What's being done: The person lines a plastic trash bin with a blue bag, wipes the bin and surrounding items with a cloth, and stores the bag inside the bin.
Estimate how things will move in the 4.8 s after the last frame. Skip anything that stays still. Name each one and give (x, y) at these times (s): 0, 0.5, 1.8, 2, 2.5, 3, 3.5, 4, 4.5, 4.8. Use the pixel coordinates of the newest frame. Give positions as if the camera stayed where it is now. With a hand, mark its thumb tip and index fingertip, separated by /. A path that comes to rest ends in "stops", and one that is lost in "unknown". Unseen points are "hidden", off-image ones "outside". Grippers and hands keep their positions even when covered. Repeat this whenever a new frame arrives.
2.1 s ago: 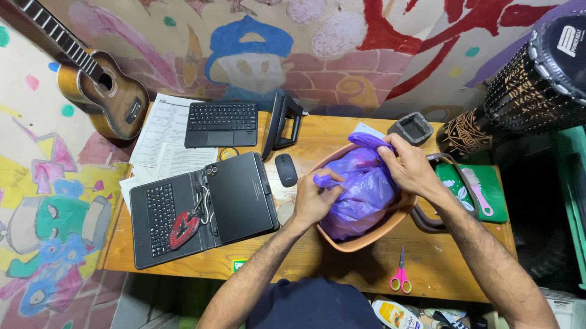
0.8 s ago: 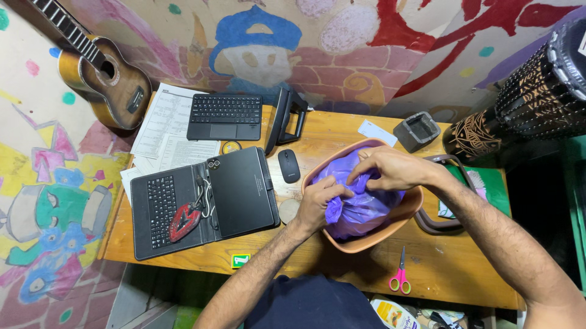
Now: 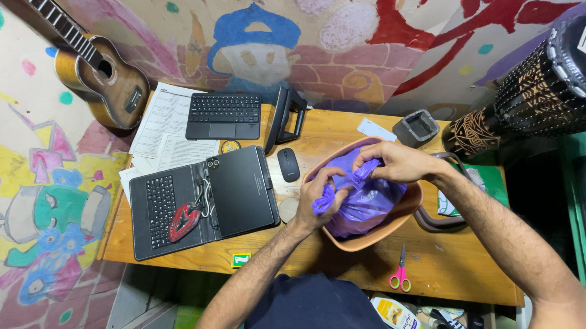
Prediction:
left hand: (348, 188)/(343, 172) (348, 182)/(348, 175) (342, 167)/(339, 171) (341, 165)/(339, 170) (345, 173)/(337, 167) (346, 173)/(339, 173) (341, 165)/(338, 163) (342, 166)/(340, 165) (346, 168)/(343, 167) (347, 169)/(346, 166)
right hand: (371, 178)/(356, 172) (367, 177)/(355, 172) (352, 176)/(344, 165) (354, 169)/(347, 162) (355, 161)/(346, 155) (354, 160)/(347, 155) (354, 158)/(349, 154) (356, 164)/(355, 161) (357, 164)/(356, 153) (356, 163)/(358, 151)

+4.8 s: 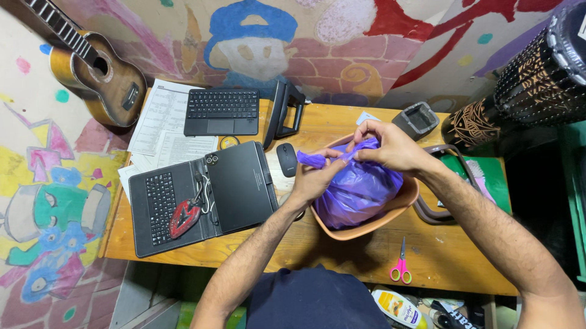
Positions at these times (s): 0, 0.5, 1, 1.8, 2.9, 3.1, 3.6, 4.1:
left hand: (346, 162)/(345, 160) (344, 163)/(341, 160) (346, 165)/(344, 162) (345, 162)/(344, 161) (344, 160)/(342, 160) (344, 161)/(343, 161) (351, 172)/(345, 171) (344, 177)/(344, 164)
right hand: (355, 156)/(357, 144) (356, 156)/(359, 149) (360, 156)/(357, 148) (360, 157)/(356, 152) (357, 163)/(356, 149) (357, 162)/(356, 149) (358, 132)/(355, 134) (333, 175)/(335, 153)

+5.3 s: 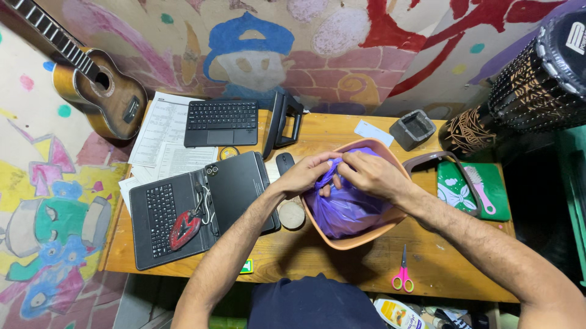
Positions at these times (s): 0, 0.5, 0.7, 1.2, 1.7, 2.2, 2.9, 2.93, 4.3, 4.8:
left hand: (331, 164)/(345, 160) (330, 164)/(333, 158) (322, 162)/(323, 159) (301, 174)/(307, 168) (289, 180)/(296, 174) (320, 177)/(316, 178) (337, 170)/(331, 180) (337, 170)/(330, 180) (335, 170)/(328, 175) (346, 182)/(343, 173)
right hand: (348, 176)/(345, 168) (356, 174)/(351, 164) (363, 180)/(358, 170) (379, 190)/(389, 188) (391, 192)/(396, 191) (376, 167)/(374, 176) (369, 153)/(373, 173) (368, 154)/(372, 173) (367, 156)/(374, 171) (366, 158)/(366, 161)

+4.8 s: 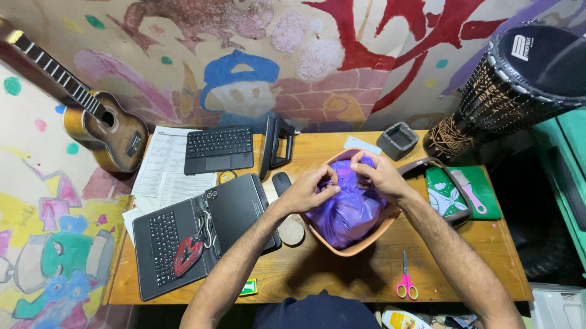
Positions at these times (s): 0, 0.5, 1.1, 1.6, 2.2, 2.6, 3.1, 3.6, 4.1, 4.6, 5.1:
purple plastic trash bag: (344, 204) (339, 206) (334, 203) (340, 205) (339, 203) (338, 203) (336, 205) (330, 200) stops
left hand: (338, 190)/(335, 182) (328, 184)/(337, 177) (326, 179)/(335, 175) (327, 179)/(336, 175) (331, 174)/(337, 171) (327, 182)/(334, 177) (325, 181)/(332, 177) (322, 183)/(328, 176) (326, 178)/(332, 170) (339, 181)/(341, 173) (324, 173)/(323, 166)
right hand: (354, 166)/(355, 168) (350, 176)/(346, 176) (353, 195)/(347, 186) (349, 181)/(348, 177) (352, 189)/(357, 187) (351, 195)/(361, 193) (356, 190)/(357, 194) (350, 182)/(347, 187) (349, 180)/(344, 182) (342, 191)/(340, 188) (339, 187)/(339, 185)

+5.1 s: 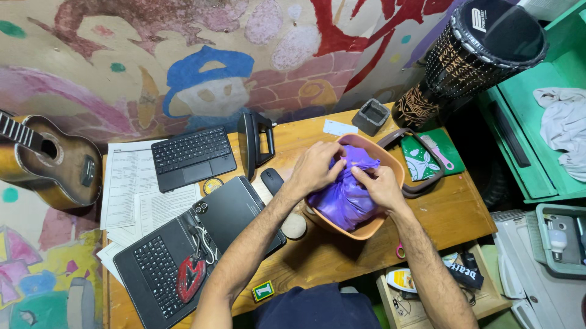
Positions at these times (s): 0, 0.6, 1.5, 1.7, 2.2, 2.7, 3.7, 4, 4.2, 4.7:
left hand: (345, 162)/(342, 155) (349, 179)/(346, 171) (343, 174)/(343, 168) (346, 177)/(345, 167) (349, 178)/(344, 170) (348, 176)/(344, 171) (347, 186)/(349, 173) (342, 182)/(346, 174) (343, 183)/(344, 176) (340, 193)/(344, 185)
right hand: (354, 172)/(350, 170) (354, 174)/(350, 170) (351, 175)/(350, 166) (351, 171)/(348, 164) (354, 168)/(355, 159) (353, 179)/(351, 166) (355, 173)/(353, 178) (359, 176)/(347, 173) (366, 169)/(364, 164) (377, 161)/(374, 155)

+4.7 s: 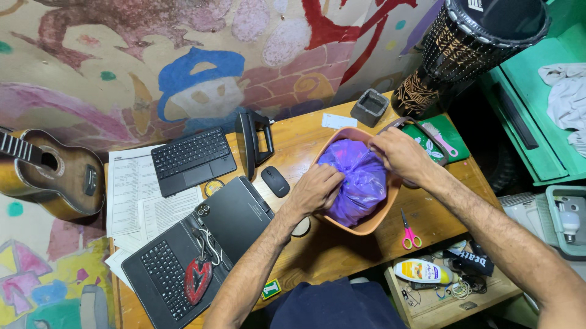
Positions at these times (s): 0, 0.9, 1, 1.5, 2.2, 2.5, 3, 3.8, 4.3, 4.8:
purple plastic trash bag: (353, 181) (348, 185) (348, 184) (345, 183) (350, 180) (355, 178) (366, 176) (415, 166) (469, 153) (523, 167)
orange plastic trash bin: (357, 182) (355, 183) (356, 182) (353, 180) (352, 182) (351, 182) (352, 183) (356, 181) (357, 176) (347, 162)
left hand: (339, 187)/(342, 178) (314, 162)/(310, 163) (315, 161)/(309, 163) (314, 159)/(309, 161) (315, 160)/(311, 162) (315, 158)/(312, 163) (317, 159)/(311, 166) (320, 159)/(314, 166) (323, 152)/(314, 157) (318, 130)/(309, 132)
right hand: (375, 153)/(371, 146) (349, 199)/(339, 172) (348, 200)/(338, 171) (343, 202)/(330, 176) (352, 194)/(340, 174) (359, 191)/(349, 169) (376, 187)/(368, 163) (439, 174)/(430, 137) (498, 165)/(506, 127) (552, 178)/(569, 152)

